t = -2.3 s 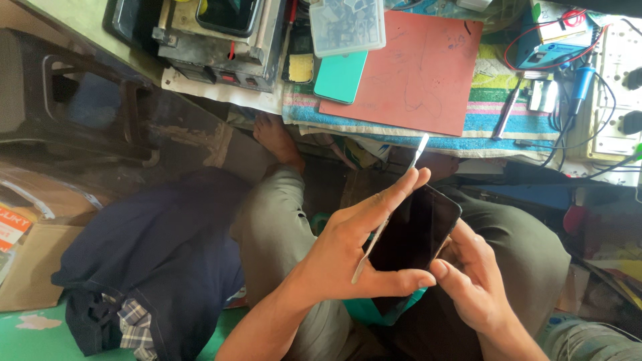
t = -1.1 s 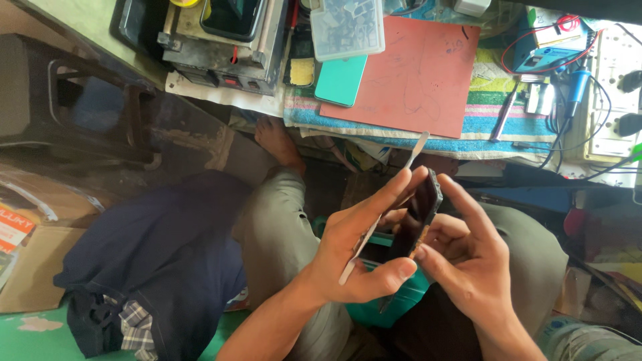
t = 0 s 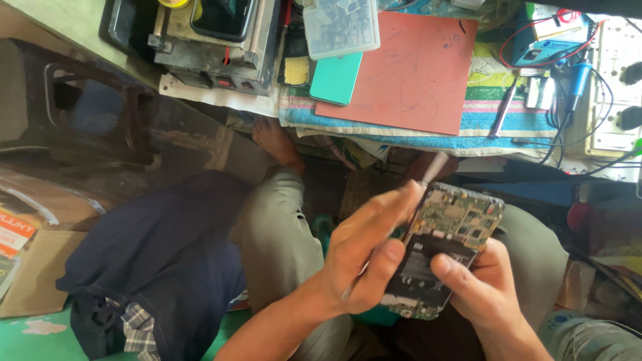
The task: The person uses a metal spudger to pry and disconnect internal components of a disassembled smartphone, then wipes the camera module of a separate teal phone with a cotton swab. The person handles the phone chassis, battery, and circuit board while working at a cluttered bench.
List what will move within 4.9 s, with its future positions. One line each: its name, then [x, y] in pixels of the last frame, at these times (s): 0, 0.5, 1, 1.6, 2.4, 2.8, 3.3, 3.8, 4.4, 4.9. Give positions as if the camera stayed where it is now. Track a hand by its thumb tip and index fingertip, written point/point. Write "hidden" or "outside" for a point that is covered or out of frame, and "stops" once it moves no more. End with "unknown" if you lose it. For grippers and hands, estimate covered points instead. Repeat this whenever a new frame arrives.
disassembled black smartphone: [441, 251] [451, 234] [452, 234] [448, 232] [435, 228] [434, 229] [440, 230] [445, 226] [465, 203] [464, 203]
metal spudger: [393, 227] [382, 273] [399, 264] [487, 317] [422, 268] [389, 243] [403, 258] [401, 254] [430, 266] [426, 272]
left hand: [394, 239]/[405, 186] [383, 275]/[387, 257] [399, 280]/[416, 255] [436, 338]/[451, 324] unknown
right hand: [445, 259]/[425, 234] [458, 235]/[438, 214] [459, 234]/[447, 217] [448, 230]/[429, 213] [435, 230]/[419, 212] [435, 234]/[425, 220] [437, 235]/[431, 219] [434, 236]/[428, 220] [433, 222]/[449, 191] [429, 217]/[454, 184]

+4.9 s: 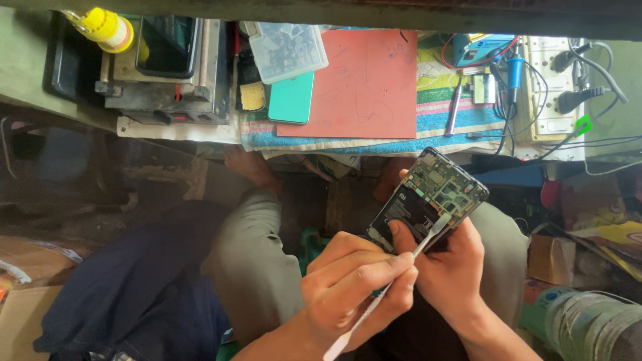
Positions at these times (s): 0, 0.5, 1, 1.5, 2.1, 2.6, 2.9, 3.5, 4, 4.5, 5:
disassembled black smartphone: [423, 209] [410, 229] [423, 252] [424, 257] [422, 263] [423, 259] [427, 214] [415, 159] [399, 103] [395, 108] [389, 98]
metal spudger: [387, 286] [367, 279] [335, 266] [348, 268] [336, 250] [332, 247] [325, 231] [352, 200] [369, 134] [363, 140] [320, 83]
clear plastic parts box: [287, 50] [287, 50] [287, 50] [287, 50] [287, 50] [287, 50] [287, 50] [287, 50] [287, 50] [287, 50] [301, 50]
left hand: [414, 269]/[406, 257] [389, 277]/[378, 257] [365, 266]/[360, 241] [376, 275]/[370, 250] [360, 257]/[360, 235] [337, 259]/[342, 238] [364, 223]/[367, 200] [397, 186]/[386, 162] [397, 119]/[383, 102] [384, 132]/[377, 111] [337, 65]/[289, 7]
right hand: [393, 226]/[411, 191] [398, 243]/[392, 202] [414, 263]/[400, 235] [417, 269]/[401, 239] [412, 277]/[399, 246] [415, 267]/[397, 239] [433, 214]/[415, 188] [448, 189]/[479, 145] [416, 226]/[435, 172] [403, 238]/[399, 193] [393, 223]/[384, 188]

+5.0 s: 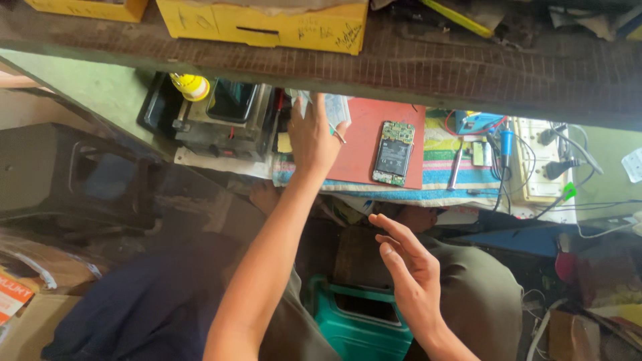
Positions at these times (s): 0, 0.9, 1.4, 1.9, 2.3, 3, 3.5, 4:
metal spudger: [335, 132] [340, 187] [344, 229] [347, 236] [351, 233] [345, 220] [306, 205] [274, 216]
clear plastic parts box: [323, 108] [324, 107] [401, 227] [402, 231] [402, 228] [417, 232] [399, 226] [376, 159]
left hand: [350, 121]/[317, 78] [357, 112]/[306, 72] [372, 303]/[364, 198] [381, 304]/[372, 213] [381, 296]/[377, 214] [381, 305]/[362, 196] [342, 225]/[328, 187] [287, 202]/[289, 195]
right hand: [384, 246]/[379, 216] [380, 228]/[378, 200] [458, 232]/[408, 202] [464, 229]/[408, 190] [464, 225]/[410, 188] [474, 218]/[427, 193] [443, 211]/[413, 200] [390, 148]/[398, 126]

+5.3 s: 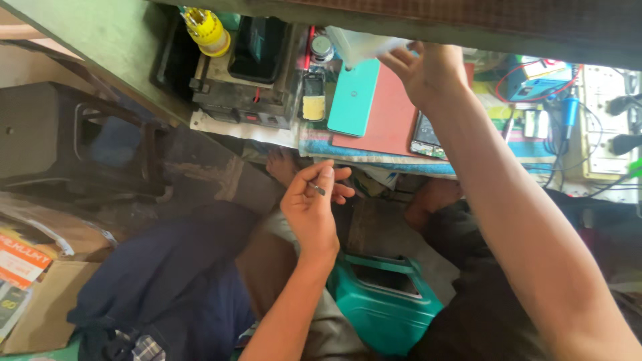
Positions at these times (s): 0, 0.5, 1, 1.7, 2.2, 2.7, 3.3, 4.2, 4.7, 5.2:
metal spudger: [315, 188] [308, 175] [322, 174] [334, 174] [326, 173] [324, 171] [362, 188] [438, 222] [431, 224] [439, 235]
teal smartphone: [354, 96] [354, 96] [354, 96] [354, 96] [355, 93] [373, 90] [420, 160] [455, 208] [453, 218] [460, 225]
left hand: [327, 170]/[330, 162] [318, 159]/[325, 154] [330, 161]/[336, 156] [342, 161]/[349, 156] [335, 158]/[342, 154] [332, 158]/[335, 150] [414, 205]/[415, 188] [507, 271]/[473, 221] [489, 260]/[468, 228] [510, 277]/[472, 230]

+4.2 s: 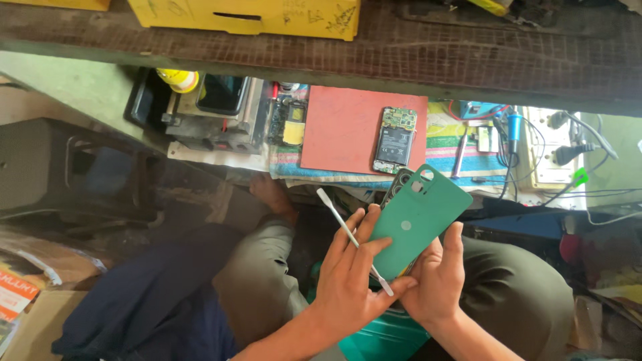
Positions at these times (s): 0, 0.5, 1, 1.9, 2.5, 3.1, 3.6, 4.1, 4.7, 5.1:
metal spudger: [354, 241] [351, 242] [357, 252] [349, 253] [351, 258] [345, 253] [341, 251] stops
teal smartphone: [413, 223] [412, 231] [417, 237] [435, 251] [436, 268] [411, 279] [399, 290] [398, 294] stops
left hand: [414, 282]/[382, 238] [404, 273]/[381, 244] [417, 288]/[384, 246] [386, 272]/[385, 246] [391, 278]/[388, 255] [387, 276]/[380, 258] [375, 263]/[367, 273] [373, 262]/[366, 275] [368, 257]/[369, 268] [365, 258]/[364, 270]
right hand: [460, 223]/[399, 209] [454, 227]/[405, 206] [464, 236]/[411, 206] [467, 239]/[418, 221] [470, 243]/[461, 217] [412, 253]/[405, 232] [399, 251]/[388, 229] [393, 248]/[387, 232] [392, 250]/[387, 234] [389, 253]/[383, 238]

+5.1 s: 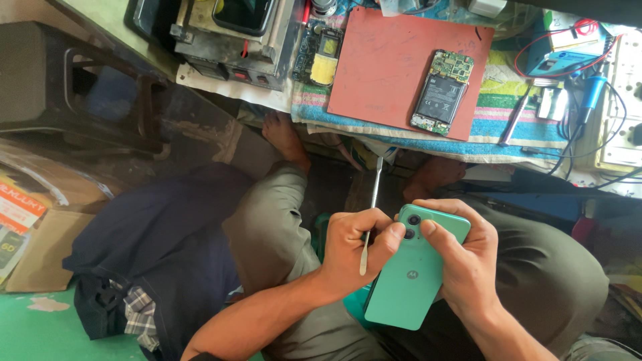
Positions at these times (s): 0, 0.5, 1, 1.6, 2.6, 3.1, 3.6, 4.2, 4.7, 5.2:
metal spudger: [371, 216] [374, 220] [375, 213] [366, 209] [381, 216] [389, 223] [391, 222] [380, 217] [363, 229] [364, 255]
teal smartphone: [415, 267] [420, 269] [426, 254] [413, 251] [473, 211] [482, 210] [482, 212] [477, 201] [488, 200] [502, 229]
left hand: [399, 229]/[394, 241] [410, 243]/[398, 245] [410, 233]/[408, 226] [397, 224]/[393, 230] [410, 231]/[421, 204] [415, 237]/[427, 199] [409, 243]/[429, 199] [416, 267]/[421, 196] [431, 270]/[419, 211] [439, 293]/[429, 240]
right hand: [425, 226]/[419, 208] [441, 228]/[428, 221] [450, 208]/[437, 203] [422, 225]/[442, 171] [511, 192]/[555, 150] [549, 171]/[520, 123] [538, 174]/[503, 119] [562, 149]/[487, 118] [600, 144]/[507, 110] outside/[527, 113]

